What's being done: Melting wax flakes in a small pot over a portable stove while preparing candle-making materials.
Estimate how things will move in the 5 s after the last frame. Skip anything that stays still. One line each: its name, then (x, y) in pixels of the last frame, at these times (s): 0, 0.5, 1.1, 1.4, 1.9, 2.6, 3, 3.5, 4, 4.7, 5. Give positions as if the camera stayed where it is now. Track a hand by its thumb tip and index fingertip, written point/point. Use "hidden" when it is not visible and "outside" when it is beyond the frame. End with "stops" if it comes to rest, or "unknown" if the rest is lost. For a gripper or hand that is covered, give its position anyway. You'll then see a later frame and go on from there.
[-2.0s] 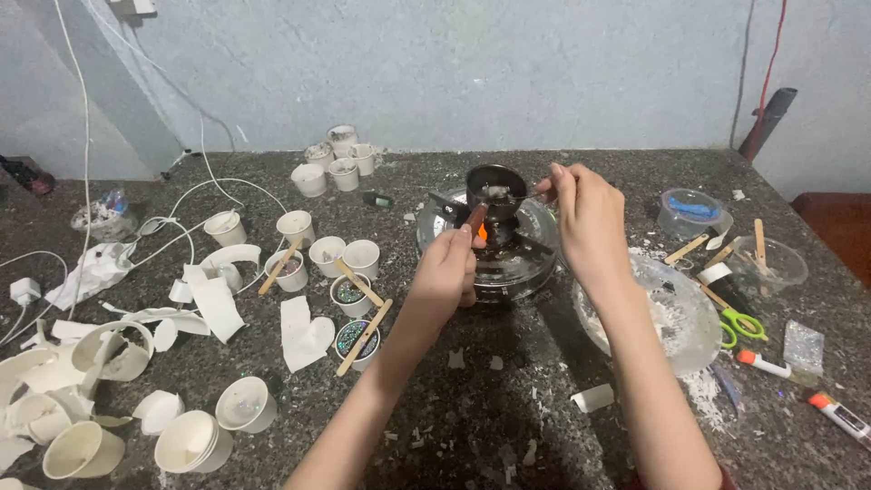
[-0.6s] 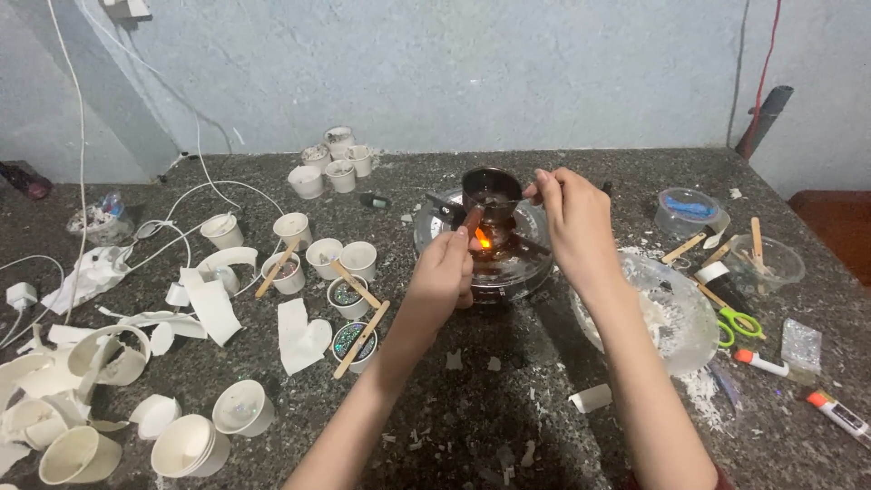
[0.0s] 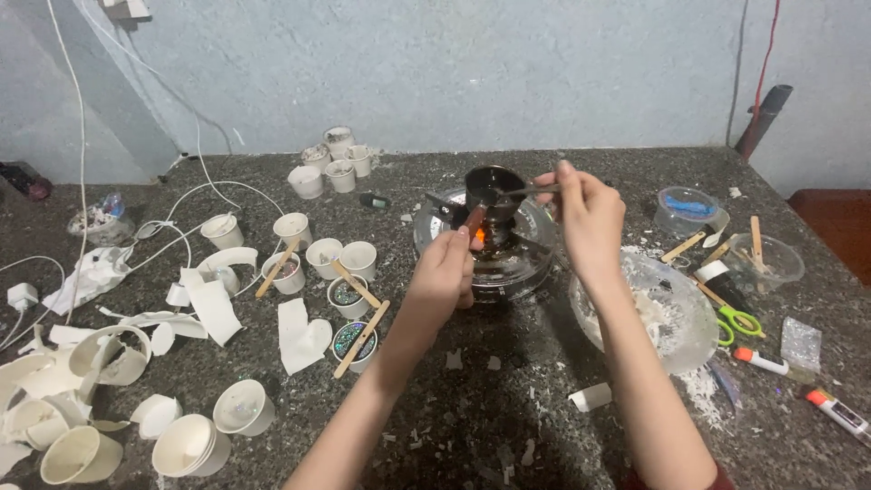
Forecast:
metal spoon: (528, 191) (534, 184) (550, 179) (536, 193) (517, 190) (523, 190) (515, 194) (512, 194) (531, 181) (509, 199) (507, 204)
right hand: (566, 164)/(536, 187) (585, 175)/(569, 178) (593, 161)/(574, 170) (575, 179)/(558, 186) (560, 183)/(544, 186) (563, 166)/(542, 182) (545, 168)/(521, 186) (533, 170)/(510, 188) (576, 161)/(550, 174) (543, 170)/(521, 194) (533, 172)/(510, 198)

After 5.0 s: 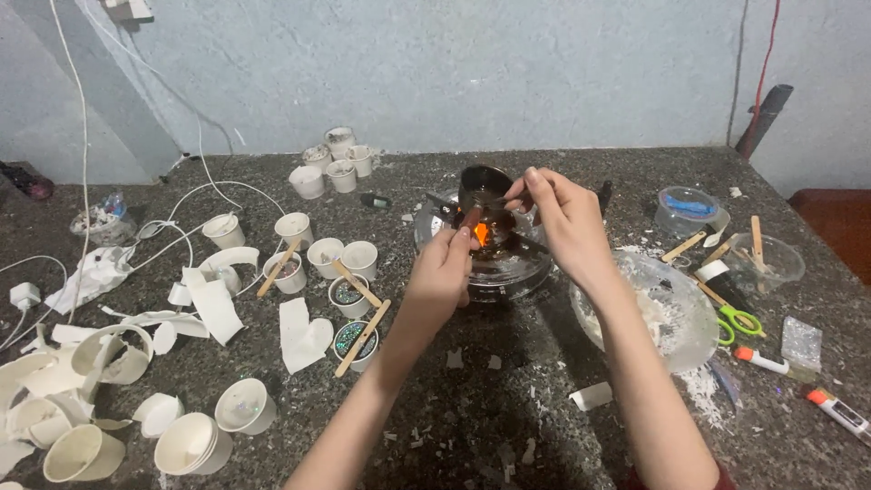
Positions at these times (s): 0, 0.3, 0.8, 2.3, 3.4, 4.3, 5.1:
metal spoon: (506, 201) (504, 202) (533, 185) (505, 200) (517, 186) (519, 191) (512, 196)
right hand: (533, 170)/(510, 196) (529, 172)/(504, 199) (577, 163)/(548, 178) (526, 174)/(503, 197) (543, 178)/(526, 179) (553, 168)/(524, 181) (532, 177)/(513, 189)

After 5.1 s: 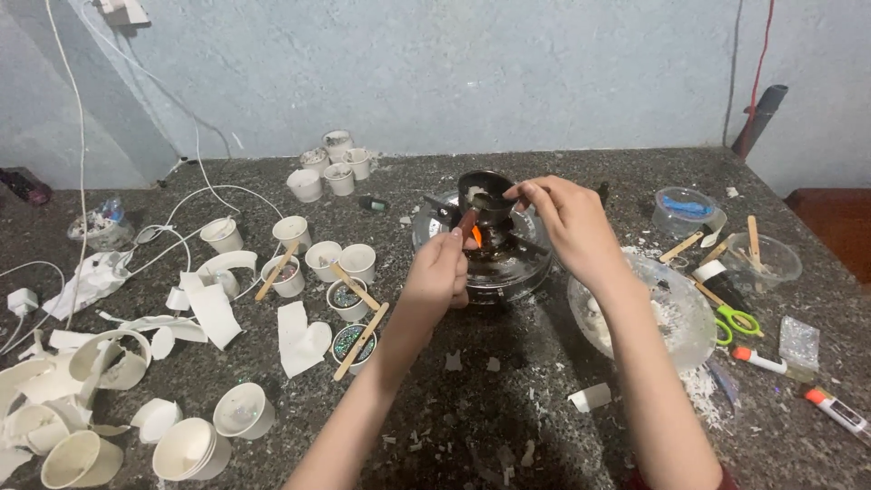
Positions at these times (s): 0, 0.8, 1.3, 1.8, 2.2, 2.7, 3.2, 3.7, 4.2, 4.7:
metal spoon: (509, 199) (519, 196) (518, 197) (508, 201) (516, 194) (517, 199) (509, 204) (514, 196) (525, 192) (519, 201)
right hand: (528, 179)/(511, 192) (548, 182)/(524, 191) (553, 177)/(528, 190) (532, 180)/(513, 194) (542, 181)/(525, 190) (547, 175)/(521, 193) (532, 175)/(514, 198) (535, 185)/(514, 194) (547, 180)/(531, 190) (551, 176)/(527, 196)

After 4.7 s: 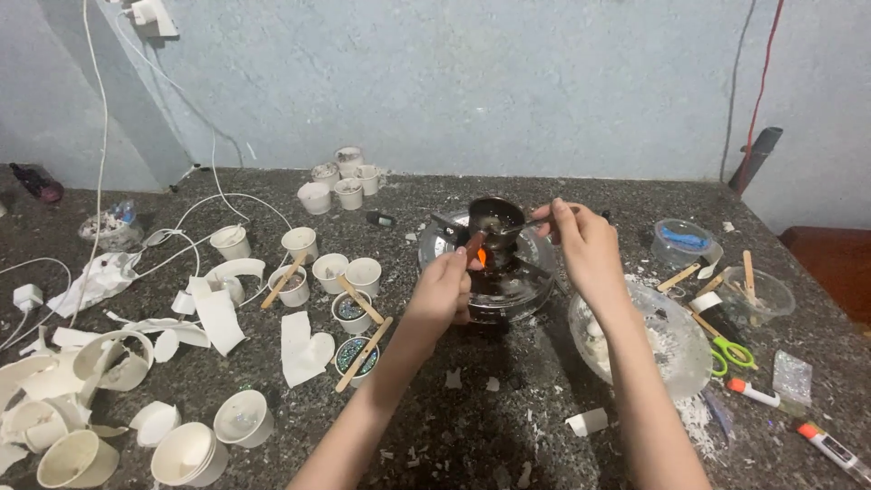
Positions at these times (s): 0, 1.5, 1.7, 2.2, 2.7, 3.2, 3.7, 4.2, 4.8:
metal spoon: (527, 225) (532, 209) (533, 207) (521, 215) (525, 211) (517, 223) (517, 226) (524, 229) (525, 226)
right hand: (558, 202)/(534, 220) (565, 200)/(542, 205) (565, 198)/(543, 203) (541, 207)/(521, 210) (551, 199)/(530, 201) (536, 206)/(523, 210) (533, 212)/(524, 216) (541, 208)/(525, 222) (549, 205)/(529, 223)

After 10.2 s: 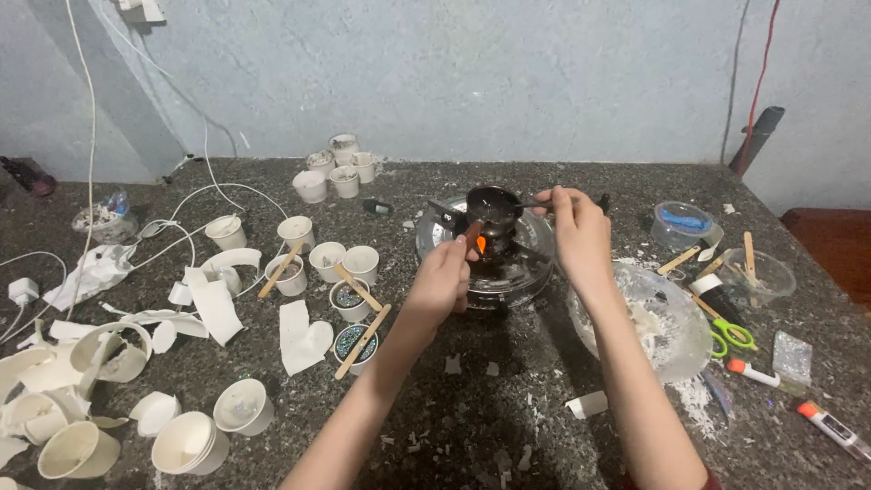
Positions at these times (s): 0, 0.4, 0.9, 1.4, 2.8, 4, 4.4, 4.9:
small black pot with wooden handle: (491, 212) (490, 210) (490, 211) (490, 211) (484, 218) (493, 231) stops
metal spoon: (528, 206) (526, 210) (524, 212) (523, 214) (513, 217) (520, 218) (510, 220) (523, 214)
left hand: (456, 236)/(477, 260) (455, 235)/(475, 259) (454, 235)/(474, 259) (456, 235)/(476, 259) (454, 248)/(472, 270) (474, 264)/(491, 285) (477, 265)/(495, 282) (482, 269)/(500, 284)
right hand: (558, 190)/(532, 202) (567, 187)/(538, 202) (563, 187)/(535, 206) (556, 191)/(529, 209) (528, 206)/(516, 216) (539, 209)/(530, 210) (525, 218)/(517, 217) (549, 204)/(527, 206)

